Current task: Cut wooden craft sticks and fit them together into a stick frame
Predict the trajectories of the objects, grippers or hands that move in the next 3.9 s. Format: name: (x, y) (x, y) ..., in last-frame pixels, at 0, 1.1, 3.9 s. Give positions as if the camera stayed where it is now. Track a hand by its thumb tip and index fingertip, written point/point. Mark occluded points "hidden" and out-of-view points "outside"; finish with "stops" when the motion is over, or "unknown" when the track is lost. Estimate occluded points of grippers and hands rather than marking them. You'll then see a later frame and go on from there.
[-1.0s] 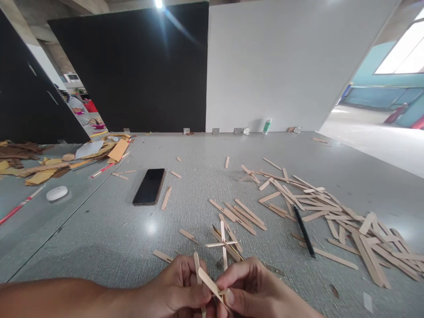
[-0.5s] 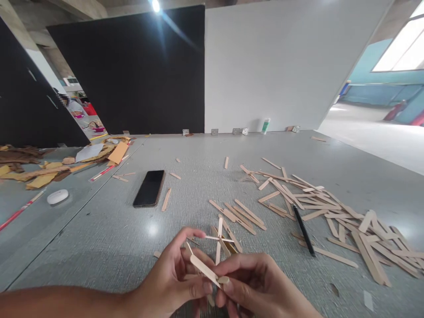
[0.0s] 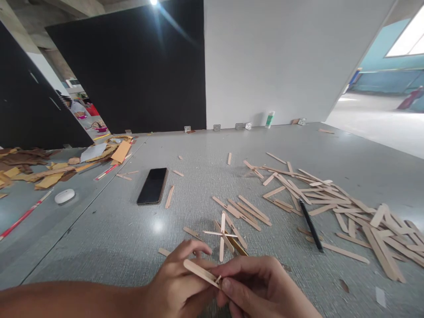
craft stick assembly with flat sticks and thin crosspiece: (205, 275) (202, 268) (177, 245)
left hand: (217, 286)/(226, 298) (212, 272)/(229, 278) (180, 237)/(191, 231)
right hand: (221, 279)/(210, 290) (213, 265)/(221, 277) unknown

